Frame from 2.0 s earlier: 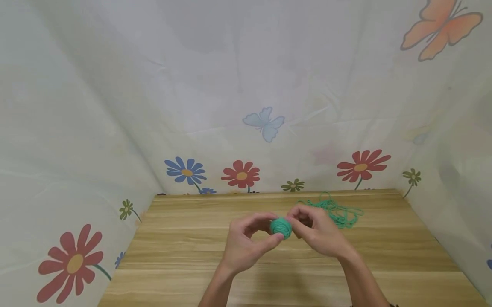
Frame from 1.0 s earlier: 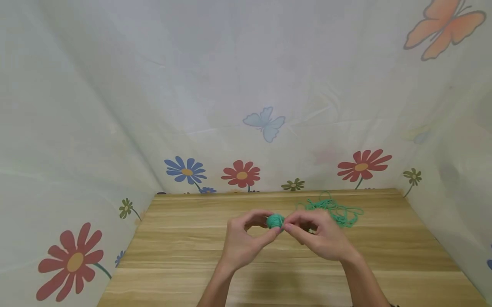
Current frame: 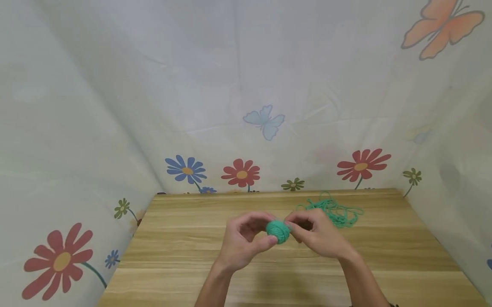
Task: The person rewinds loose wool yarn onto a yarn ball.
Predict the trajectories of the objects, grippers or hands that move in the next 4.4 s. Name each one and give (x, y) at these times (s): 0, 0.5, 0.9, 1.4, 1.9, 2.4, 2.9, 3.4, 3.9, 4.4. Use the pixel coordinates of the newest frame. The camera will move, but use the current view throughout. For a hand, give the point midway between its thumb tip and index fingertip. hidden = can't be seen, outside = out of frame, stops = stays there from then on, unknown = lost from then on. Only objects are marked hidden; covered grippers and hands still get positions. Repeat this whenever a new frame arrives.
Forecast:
green yarn ball: (278, 231) (286, 242) (282, 235) (274, 218) (275, 220) (282, 234) (285, 240) (276, 222) (273, 222) (281, 236)
left hand: (278, 228) (288, 239) (287, 233) (276, 216) (275, 217) (281, 230) (287, 236) (278, 220) (273, 219) (279, 233)
right hand: (287, 226) (297, 212) (292, 220) (282, 238) (283, 240) (287, 228) (291, 222) (286, 236) (282, 242) (285, 229)

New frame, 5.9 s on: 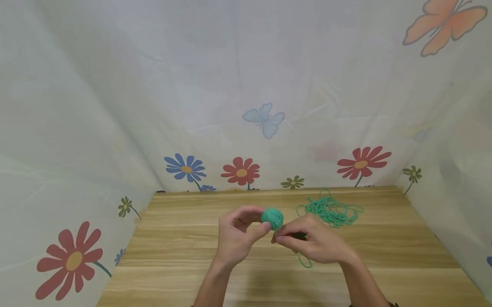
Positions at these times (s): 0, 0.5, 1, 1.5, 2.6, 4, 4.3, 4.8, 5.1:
green yarn ball: (272, 219) (280, 237) (284, 243) (280, 234) (273, 223) (271, 217) (268, 214) (279, 235) (284, 247)
left hand: (271, 217) (279, 233) (285, 239) (282, 231) (271, 221) (272, 215) (268, 212) (276, 231) (283, 241)
right hand: (280, 239) (285, 227) (291, 219) (292, 221) (283, 236) (284, 231) (281, 239) (284, 232) (286, 226)

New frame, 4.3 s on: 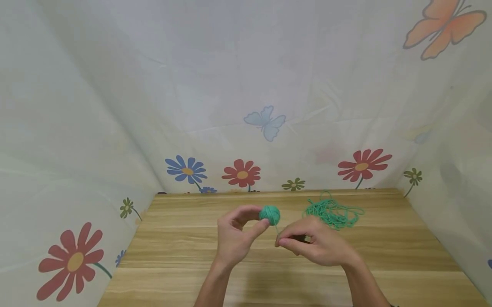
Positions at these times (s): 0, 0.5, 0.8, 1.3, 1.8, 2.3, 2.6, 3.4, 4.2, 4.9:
green yarn ball: (270, 216) (281, 237) (287, 249) (282, 235) (270, 215) (282, 238) (288, 251) (276, 225) (272, 220) (287, 250)
left hand: (270, 214) (278, 233) (285, 243) (284, 232) (270, 214) (279, 233) (287, 244) (278, 224) (270, 218) (287, 244)
right hand: (283, 241) (286, 234) (288, 228) (290, 228) (286, 243) (287, 234) (292, 223) (289, 232) (284, 245) (292, 225)

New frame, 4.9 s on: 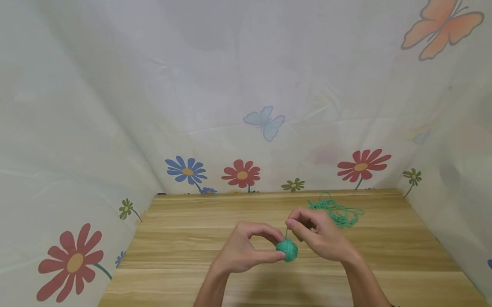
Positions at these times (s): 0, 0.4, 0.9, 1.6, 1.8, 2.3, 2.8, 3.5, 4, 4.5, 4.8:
green yarn ball: (287, 250) (280, 230) (269, 214) (281, 240) (287, 251) (286, 246) (278, 226) (273, 224) (285, 246) (278, 226) (274, 219)
loose green yarn: (335, 213) (335, 213) (335, 213) (335, 213) (335, 214) (340, 217) (332, 219) (330, 219) (320, 233) (317, 236) (318, 233)
left hand: (287, 244) (282, 228) (270, 213) (278, 234) (284, 244) (286, 242) (278, 224) (272, 221) (283, 241) (279, 224) (274, 218)
right hand: (292, 225) (291, 226) (284, 241) (288, 237) (289, 231) (299, 219) (290, 235) (286, 243) (291, 227) (291, 232) (288, 238)

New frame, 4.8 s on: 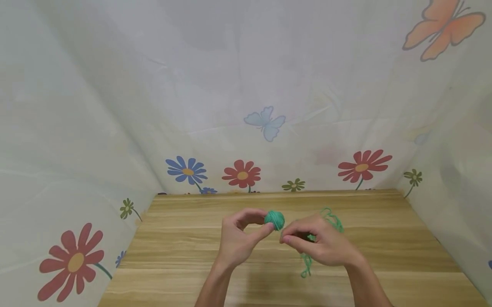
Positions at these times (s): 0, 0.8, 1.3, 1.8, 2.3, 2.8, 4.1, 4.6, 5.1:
green yarn ball: (274, 220) (280, 237) (287, 249) (279, 229) (271, 218) (279, 234) (273, 219) (273, 222) (282, 239)
loose green yarn: (318, 234) (327, 226) (319, 238) (318, 237) (325, 226) (327, 225) (326, 226) (326, 224) (322, 231)
left hand: (274, 218) (278, 232) (285, 243) (280, 227) (271, 216) (276, 230) (272, 217) (271, 219) (279, 234)
right hand: (288, 239) (287, 240) (293, 226) (291, 234) (287, 252) (287, 244) (288, 244) (285, 250) (288, 233)

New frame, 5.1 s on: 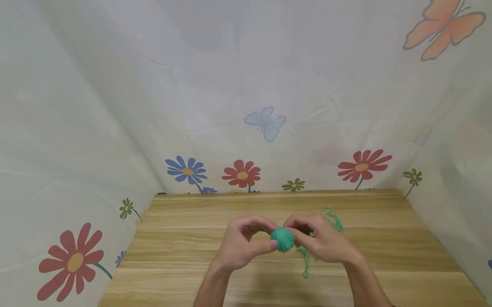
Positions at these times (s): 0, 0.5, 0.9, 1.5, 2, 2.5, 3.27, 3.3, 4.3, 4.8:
green yarn ball: (282, 239) (283, 239) (276, 225) (277, 224) (286, 247) (281, 235) (271, 217) (271, 217) (286, 249) (280, 230)
loose green yarn: (321, 231) (317, 237) (317, 237) (326, 224) (319, 233) (318, 235) (327, 223) (327, 223) (320, 232) (318, 234)
left hand: (279, 234) (283, 235) (277, 222) (274, 221) (282, 241) (280, 231) (270, 215) (270, 215) (284, 242) (281, 227)
right hand: (288, 233) (290, 227) (286, 235) (282, 242) (289, 227) (290, 227) (284, 248) (284, 249) (289, 228) (288, 232)

